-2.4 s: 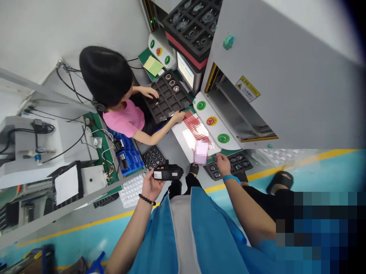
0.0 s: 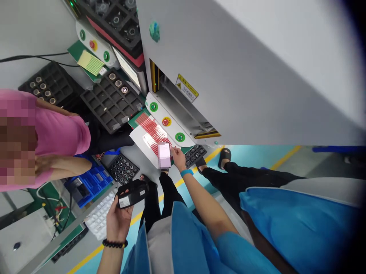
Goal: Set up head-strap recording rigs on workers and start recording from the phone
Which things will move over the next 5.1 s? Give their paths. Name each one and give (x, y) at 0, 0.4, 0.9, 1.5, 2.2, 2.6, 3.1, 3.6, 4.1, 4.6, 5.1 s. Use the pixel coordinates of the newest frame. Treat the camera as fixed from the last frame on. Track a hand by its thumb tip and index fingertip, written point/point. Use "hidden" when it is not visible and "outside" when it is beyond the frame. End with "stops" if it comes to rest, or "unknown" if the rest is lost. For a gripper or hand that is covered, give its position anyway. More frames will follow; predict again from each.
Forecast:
black head-strap camera rig: (132, 195) (133, 190) (128, 194) (117, 198) (75, 169) stops
smartphone: (164, 155) (164, 155) (164, 155) (164, 155) (164, 155) (165, 155) (166, 157) (162, 153) (154, 172) (158, 232) outside
left hand: (120, 198)/(122, 192) (123, 196)/(124, 189) (118, 197)/(119, 191) (107, 200)/(108, 195) (118, 180)/(123, 178) unknown
right hand: (172, 148)/(172, 150) (167, 146)/(171, 150) (167, 146)/(171, 149) (169, 154)/(171, 153) (175, 153)/(172, 155) (174, 152)/(170, 154) (175, 153)/(169, 156) (180, 148)/(174, 148) (174, 181)/(156, 181) outside unknown

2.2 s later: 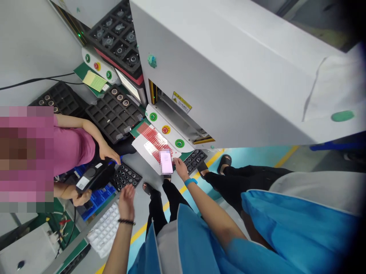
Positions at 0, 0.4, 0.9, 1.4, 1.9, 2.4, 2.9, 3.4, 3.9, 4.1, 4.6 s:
smartphone: (166, 162) (166, 162) (168, 164) (164, 160) (158, 180) (165, 242) outside outside outside outside outside
right hand: (176, 159)/(173, 162) (175, 158)/(171, 160) (176, 159)/(170, 162) (180, 154)/(175, 154) (177, 185)/(160, 186) outside/(162, 270) unknown

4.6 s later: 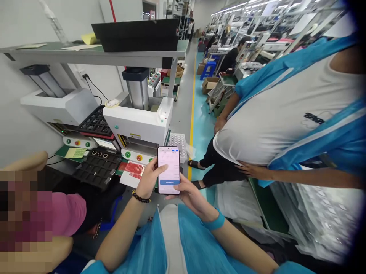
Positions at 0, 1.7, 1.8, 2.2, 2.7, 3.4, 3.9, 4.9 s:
smartphone: (169, 170) (201, 143) (197, 142) (192, 140) (190, 147) (171, 160) (167, 162) (156, 168)
right hand: (173, 186)/(166, 170) (205, 155)/(197, 142) (201, 154)/(195, 139) (196, 152)/(190, 137) (195, 158)/(186, 146) (177, 169)/(168, 159) (174, 170)/(164, 161) (164, 178)/(154, 165)

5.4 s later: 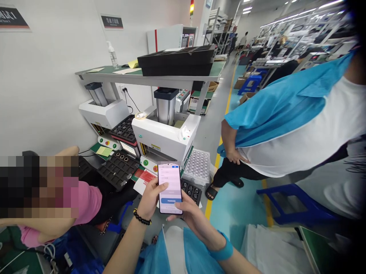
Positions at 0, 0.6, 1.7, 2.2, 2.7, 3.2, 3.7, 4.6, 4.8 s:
smartphone: (170, 189) (169, 190) (169, 194) (169, 195) (166, 195) stops
left hand: (169, 184)/(171, 178) (166, 183)/(170, 179) (165, 186)/(170, 182) (164, 184)/(170, 183) (163, 187)/(168, 183) (154, 182)/(162, 182) (159, 190)/(164, 182) (158, 184)/(165, 184) (163, 190)/(166, 183)
right hand: (175, 203)/(168, 185) (174, 204)/(167, 187) (175, 210)/(167, 192) (174, 210)/(167, 192) (171, 210)/(164, 192) (169, 209)/(162, 191) (170, 207)/(162, 190) (172, 208)/(164, 191) (172, 209)/(164, 192)

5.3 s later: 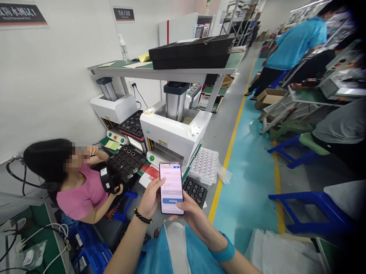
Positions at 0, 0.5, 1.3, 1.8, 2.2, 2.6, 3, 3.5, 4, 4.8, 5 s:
left hand: (166, 178)/(172, 177) (168, 181)/(172, 177) (171, 184)/(174, 177) (169, 178)/(174, 176) (170, 180)/(175, 176) (168, 176)/(175, 175) (173, 183)/(176, 176) (171, 183)/(175, 178) (167, 182)/(173, 178) (163, 179)/(169, 177) (164, 180)/(170, 178)

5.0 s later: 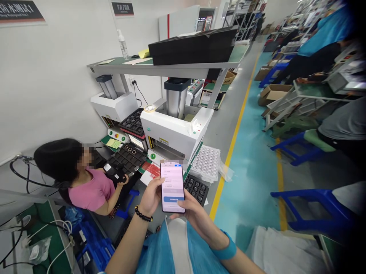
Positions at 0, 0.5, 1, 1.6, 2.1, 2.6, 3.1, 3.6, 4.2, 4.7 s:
left hand: (165, 179)/(172, 176) (171, 183)/(175, 176) (171, 183)/(175, 175) (166, 174)/(173, 172) (171, 178)/(176, 173) (168, 175)/(175, 173) (170, 177)/(176, 174) (173, 182)/(176, 175) stops

